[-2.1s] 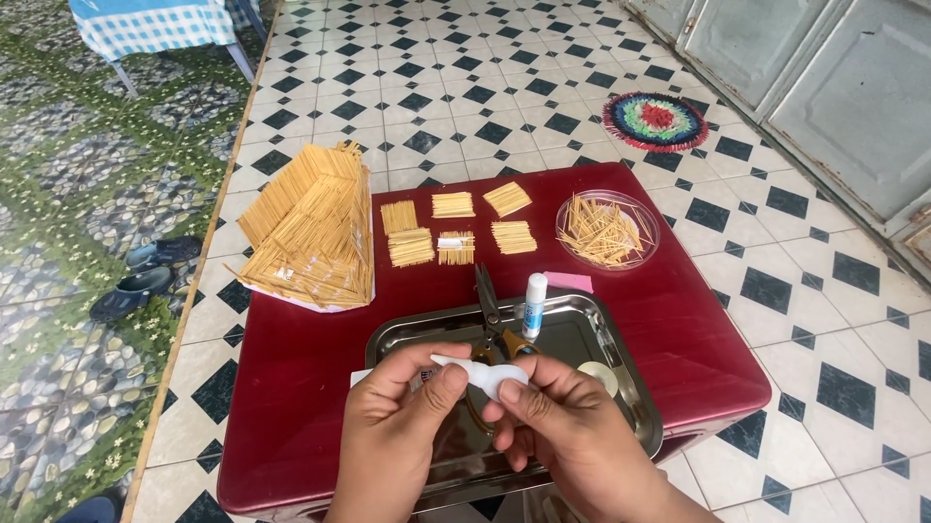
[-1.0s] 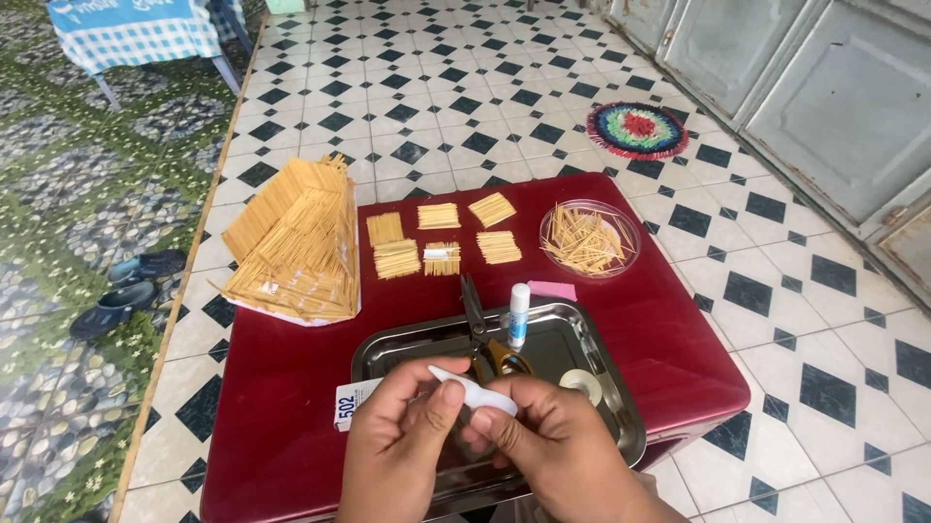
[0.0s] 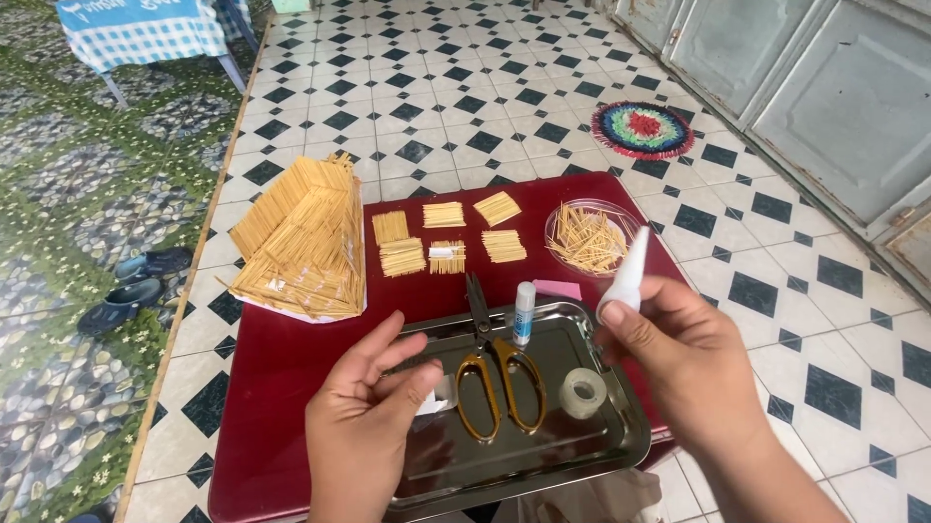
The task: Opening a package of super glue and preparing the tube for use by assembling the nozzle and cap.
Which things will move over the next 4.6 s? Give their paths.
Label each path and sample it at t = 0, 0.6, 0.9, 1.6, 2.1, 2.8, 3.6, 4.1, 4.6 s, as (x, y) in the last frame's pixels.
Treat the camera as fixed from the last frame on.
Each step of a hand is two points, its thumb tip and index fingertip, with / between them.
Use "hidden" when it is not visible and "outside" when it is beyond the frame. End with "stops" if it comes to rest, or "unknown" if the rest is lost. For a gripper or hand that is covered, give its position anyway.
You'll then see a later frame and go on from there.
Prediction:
white super glue bottle with pointed nozzle: (626, 279) (652, 298) (691, 284) (636, 277) (634, 278) (641, 276) (642, 277) (660, 266) (583, 346)
white 502 glue box: (435, 397) (435, 397) (435, 397) (435, 397) (435, 397) (435, 397) (423, 384) (418, 350) (486, 394)
left hand: (435, 375)/(398, 315) (431, 375)/(409, 321) (459, 383)/(457, 349) (459, 380)/(465, 357) (458, 380)/(466, 359) (378, 356)/(388, 330) (435, 417)/(409, 358) (418, 369)/(406, 302) (478, 425)/(493, 367)
right hand: (609, 315)/(606, 302) (630, 320)/(659, 342) (669, 303)/(687, 320) (625, 288)/(643, 301) (623, 289)/(649, 308) (631, 290)/(653, 303) (631, 288)/(657, 305) (647, 277)/(678, 303) (552, 383)/(544, 362)

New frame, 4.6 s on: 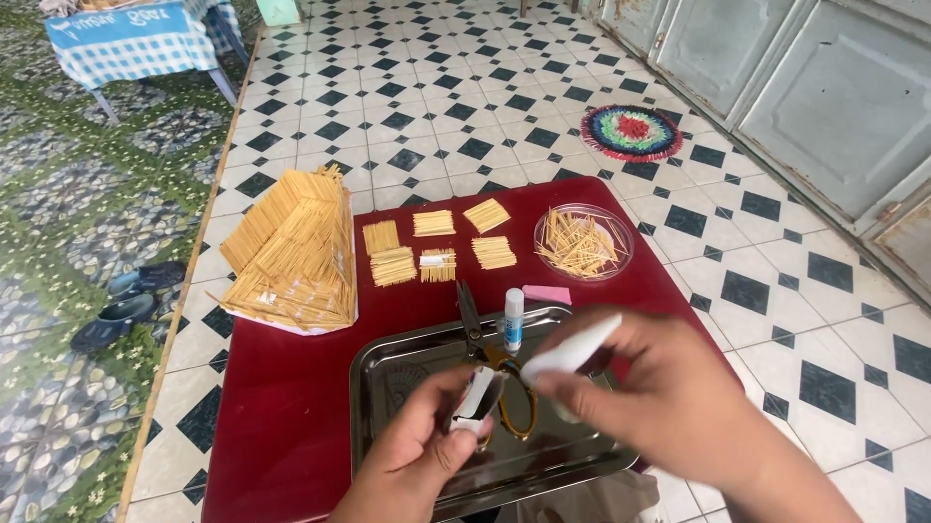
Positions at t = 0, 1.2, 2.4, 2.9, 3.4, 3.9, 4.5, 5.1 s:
white 502 glue box: (474, 401) (491, 435) (663, 266) (665, 274) (633, 271) stops
blue-labelled glue tube: (514, 325) (514, 325) (514, 325) (514, 325) (514, 325) (515, 319) (511, 381) (499, 401)
white outer tube cap: (514, 301) (514, 301) (514, 301) (514, 301) (514, 301) (515, 299) (478, 370) (460, 392)
left hand: (469, 432)/(484, 373) (466, 440)/(488, 404) (402, 374)/(436, 368) (401, 376)/(435, 366) (380, 369)/(408, 357) (403, 392)/(416, 348) (466, 403)/(455, 339) (486, 415)/(453, 376)
right hand: (540, 388)/(532, 367) (499, 462)/(484, 413) (648, 281)/(673, 275) (668, 285)/(657, 271) (674, 277)/(664, 252) (503, 340)/(517, 287) (494, 404)/(487, 400) (484, 424)/(477, 415)

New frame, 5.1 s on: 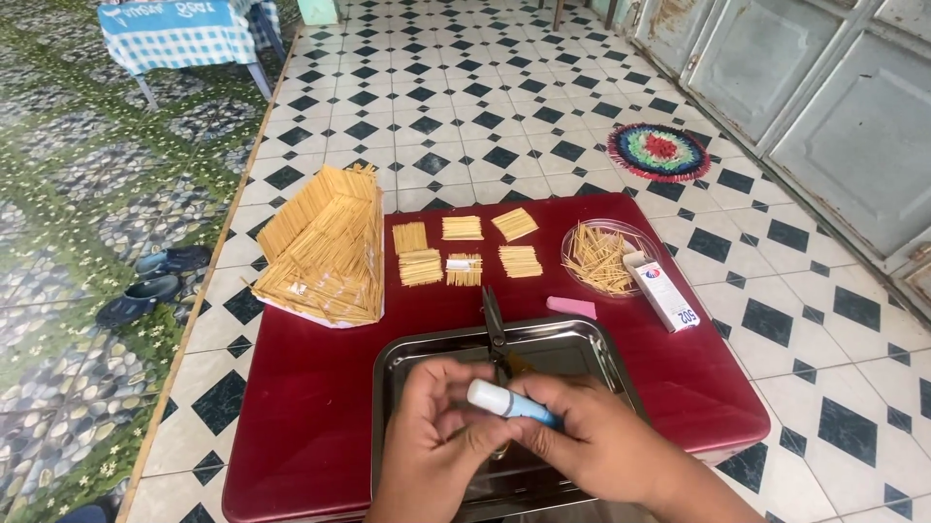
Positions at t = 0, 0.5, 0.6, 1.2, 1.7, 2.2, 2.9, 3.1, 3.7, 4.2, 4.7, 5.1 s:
blue-labelled glue tube: (527, 410) (526, 402) (525, 402) (524, 403) (519, 407) (542, 384) (544, 377) (525, 396) (527, 410) stops
white outer tube cap: (489, 397) (490, 386) (488, 385) (483, 386) (471, 390) (397, 370) stops
translucent applicator tip: hidden hidden hidden hidden hidden (509, 364) (515, 359) (497, 383) (492, 397) (486, 402) stops
left hand: (512, 422)/(480, 381) (478, 400)/(471, 331) (483, 397)/(481, 345) (480, 399)/(486, 352) (477, 395)/(483, 370) (409, 384)/(399, 351) (417, 388)/(409, 343) (466, 391)/(468, 354) (486, 410)/(498, 372) (484, 401)/(477, 403) (478, 400)/(485, 393) (479, 402)/(491, 384)
right hand: (509, 431)/(501, 422) (509, 420)/(503, 405) (507, 421)/(500, 405) (508, 418)/(500, 407) (505, 427)/(501, 414) (524, 401)/(517, 394) (526, 396)/(516, 385) (512, 422)/(498, 406) (510, 430)/(496, 402) (501, 433)/(488, 411) (502, 433)/(491, 406) (503, 431)/(489, 400)

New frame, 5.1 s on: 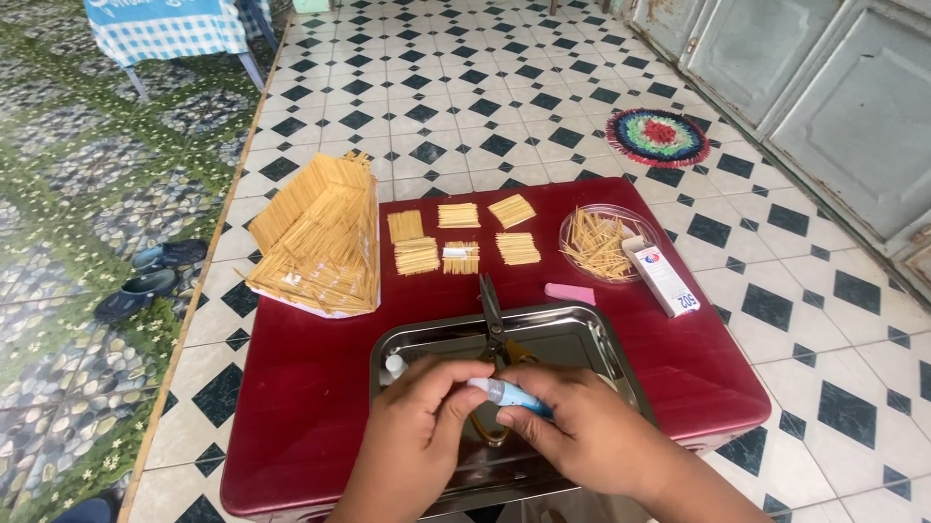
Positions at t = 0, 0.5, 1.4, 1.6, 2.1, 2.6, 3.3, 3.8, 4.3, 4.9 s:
blue-labelled glue tube: (519, 397) (531, 362) (539, 353) (537, 353) (515, 384) (517, 400) (512, 405) (509, 405) (512, 401) (509, 408)
translucent applicator tip: (480, 385) (427, 353) (402, 396) (401, 401) hidden hidden hidden hidden hidden hidden
tiny clear inner plug: hidden (537, 344) (546, 332) (543, 334) (502, 367) (492, 392) (492, 395) (491, 394) (492, 393) (489, 400)
left hand: (476, 388)/(488, 369) (418, 362)/(436, 339) (404, 409)/(404, 393) (397, 411)/(401, 404) (477, 387)/(476, 351) (478, 400)/(490, 374) (478, 402)/(486, 376) (480, 397)/(484, 378) (479, 401)/(492, 368) (476, 403)/(489, 383)
right hand: (501, 416)/(487, 386) (513, 381)/(503, 365) (526, 369)/(515, 346) (523, 371)/(512, 350) (503, 408)/(489, 390) (499, 422)/(489, 404) (499, 421)/(489, 411) (496, 422)/(477, 401) (500, 418)/(483, 403) (497, 424)/(485, 416)

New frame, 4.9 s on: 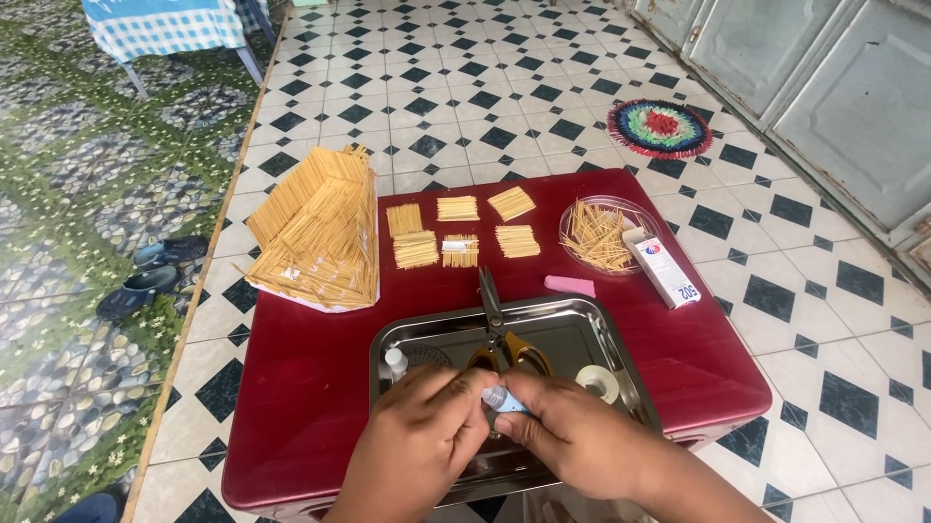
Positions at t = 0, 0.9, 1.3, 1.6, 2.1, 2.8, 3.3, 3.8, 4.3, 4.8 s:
blue-labelled glue tube: (509, 402) (540, 351) (546, 349) (543, 345) (548, 349) (541, 346) (534, 347) (529, 363) (522, 375) (523, 375)
tiny clear inner plug: (489, 394) (456, 360) (464, 357) (470, 364) (454, 354) (458, 356) (458, 356) (467, 359) (486, 369) (489, 371)
left hand: (476, 397)/(488, 377) (451, 362)/(463, 341) (464, 372)/(464, 343) (473, 377)/(471, 348) (459, 367)/(455, 344) (462, 370)/(460, 347) (463, 370)/(459, 348) (471, 373)/(467, 350) (489, 384)/(485, 363) (490, 390)/(486, 369)
right hand: (497, 418)/(486, 410) (532, 369)/(512, 362) (535, 364)/(515, 354) (533, 367)/(514, 350) (532, 363)/(521, 335) (529, 362)/(519, 333) (521, 373)/(511, 331) (516, 382)/(501, 340) (505, 392)/(493, 350) (506, 394)/(494, 350)

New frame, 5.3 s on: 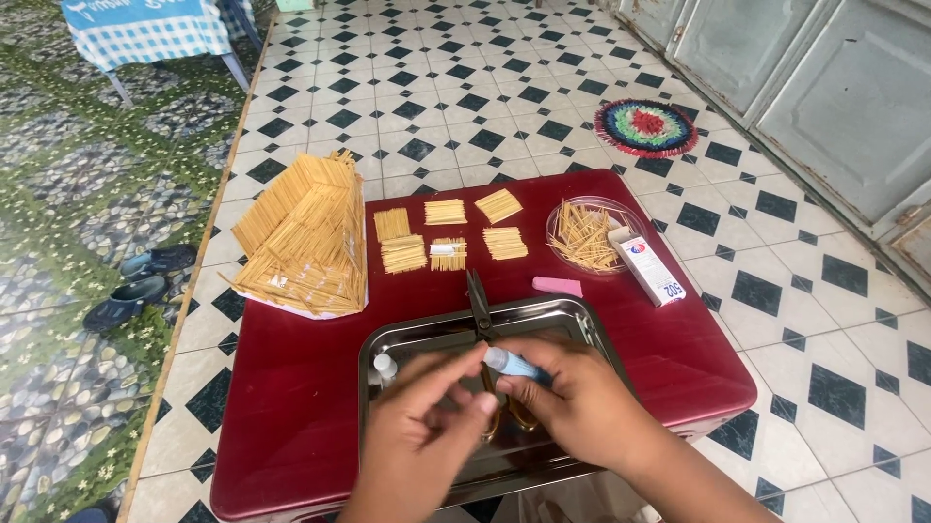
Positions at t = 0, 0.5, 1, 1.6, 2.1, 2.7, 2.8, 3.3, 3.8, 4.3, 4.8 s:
blue-labelled glue tube: (518, 366) (551, 318) (540, 327) (510, 380) (508, 384) (507, 387) (507, 385) (508, 388) (505, 392) (519, 370) (510, 379)
white outer tube cap: (384, 365) (384, 365) (384, 365) (384, 365) (384, 365) (384, 365) (384, 365) (384, 365) (384, 365) (379, 364) (441, 358)
translucent applicator tip: hidden (390, 400) (423, 388) (466, 373) (473, 382) (464, 378) (464, 377) (464, 377) (462, 384) (484, 354) (473, 366)
tiny clear inner plug: (489, 354) (541, 293) (526, 304) hidden hidden hidden hidden hidden hidden hidden hidden
left hand: (488, 406)/(485, 345) (360, 349)/(370, 339) (400, 410)/(387, 413) (467, 381)/(467, 373) (468, 378)/(467, 390) (473, 392)/(473, 359) (483, 400)/(467, 340) (477, 391)/(462, 372) (475, 391)/(467, 379) (397, 368)/(363, 336) (448, 373)/(447, 358)
right hand: (502, 385)/(486, 353) (537, 335)/(525, 305) (524, 345)/(516, 317) (492, 405)/(494, 372) (494, 408)/(495, 379) (490, 409)/(490, 378) (493, 409)/(493, 379) (487, 408)/(491, 380) (483, 415)/(482, 387) (499, 390)/(500, 371) (492, 402)/(492, 376)

